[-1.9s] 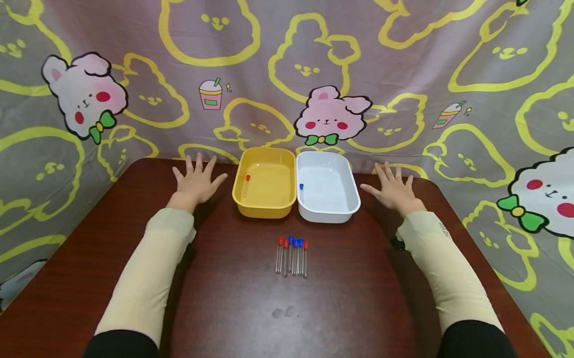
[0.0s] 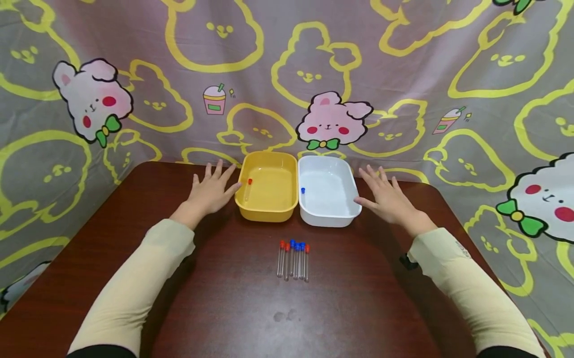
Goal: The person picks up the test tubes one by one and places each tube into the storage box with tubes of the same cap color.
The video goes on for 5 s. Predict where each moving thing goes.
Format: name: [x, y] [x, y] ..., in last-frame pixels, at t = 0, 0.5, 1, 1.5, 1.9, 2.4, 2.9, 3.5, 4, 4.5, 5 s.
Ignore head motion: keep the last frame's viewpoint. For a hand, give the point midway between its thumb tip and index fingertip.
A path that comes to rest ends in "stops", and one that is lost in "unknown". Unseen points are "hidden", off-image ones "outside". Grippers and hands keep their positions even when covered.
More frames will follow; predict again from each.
right hand: [357, 184] [350, 190] [346, 198] [338, 209] [330, 220] [315, 234] [308, 242] [307, 253] [306, 259] stops

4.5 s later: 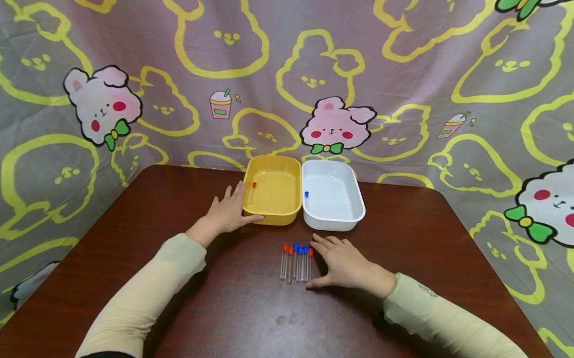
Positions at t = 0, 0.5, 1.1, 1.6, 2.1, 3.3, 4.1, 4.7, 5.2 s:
red-capped test tube: [310, 266] [310, 267] [310, 266] [311, 263] [309, 256] [295, 231] [278, 214] [271, 207] [269, 197]
right hand: [309, 265] [309, 267] [309, 268] [309, 263] [308, 255] [293, 232] [277, 215] [270, 206] [268, 196]

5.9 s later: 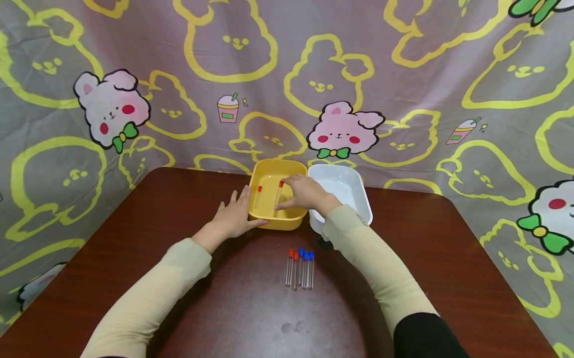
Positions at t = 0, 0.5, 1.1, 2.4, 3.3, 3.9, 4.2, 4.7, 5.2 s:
red-capped test tube: [279, 196] [273, 198] [274, 198] [268, 198] [267, 198] stops
right hand: [278, 195] [273, 198] [273, 199] [267, 200] [267, 199] [267, 195] [267, 194] stops

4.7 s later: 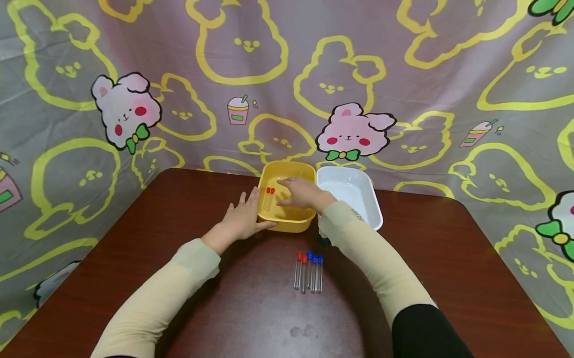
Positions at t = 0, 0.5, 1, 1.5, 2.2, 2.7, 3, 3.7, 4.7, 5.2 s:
right hand: [276, 193] [279, 194] [285, 198] [293, 206] [312, 223] [323, 238] [325, 247] [323, 268] [319, 273] [319, 273]

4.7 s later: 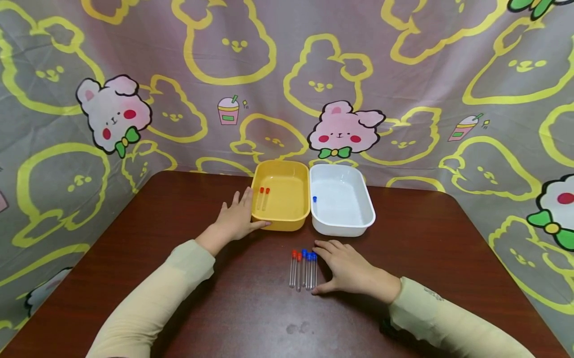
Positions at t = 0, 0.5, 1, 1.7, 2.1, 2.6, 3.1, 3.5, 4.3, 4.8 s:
blue-capped test tube: [314, 271] [315, 271] [316, 266] [319, 254] [323, 244] [330, 226] [331, 217] [332, 209] [332, 199] [329, 202]
right hand: [313, 270] [314, 270] [315, 265] [318, 252] [321, 243] [328, 225] [329, 217] [332, 210] [332, 200] [328, 202]

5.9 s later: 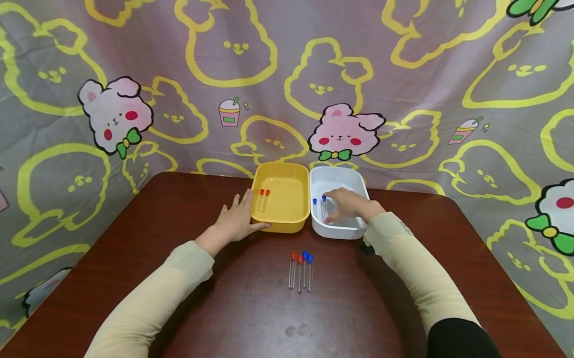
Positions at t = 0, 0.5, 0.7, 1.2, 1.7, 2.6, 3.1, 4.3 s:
right hand: [324, 209] [323, 210] [322, 210] [321, 210] [320, 210] [318, 204] [316, 202] [316, 218]

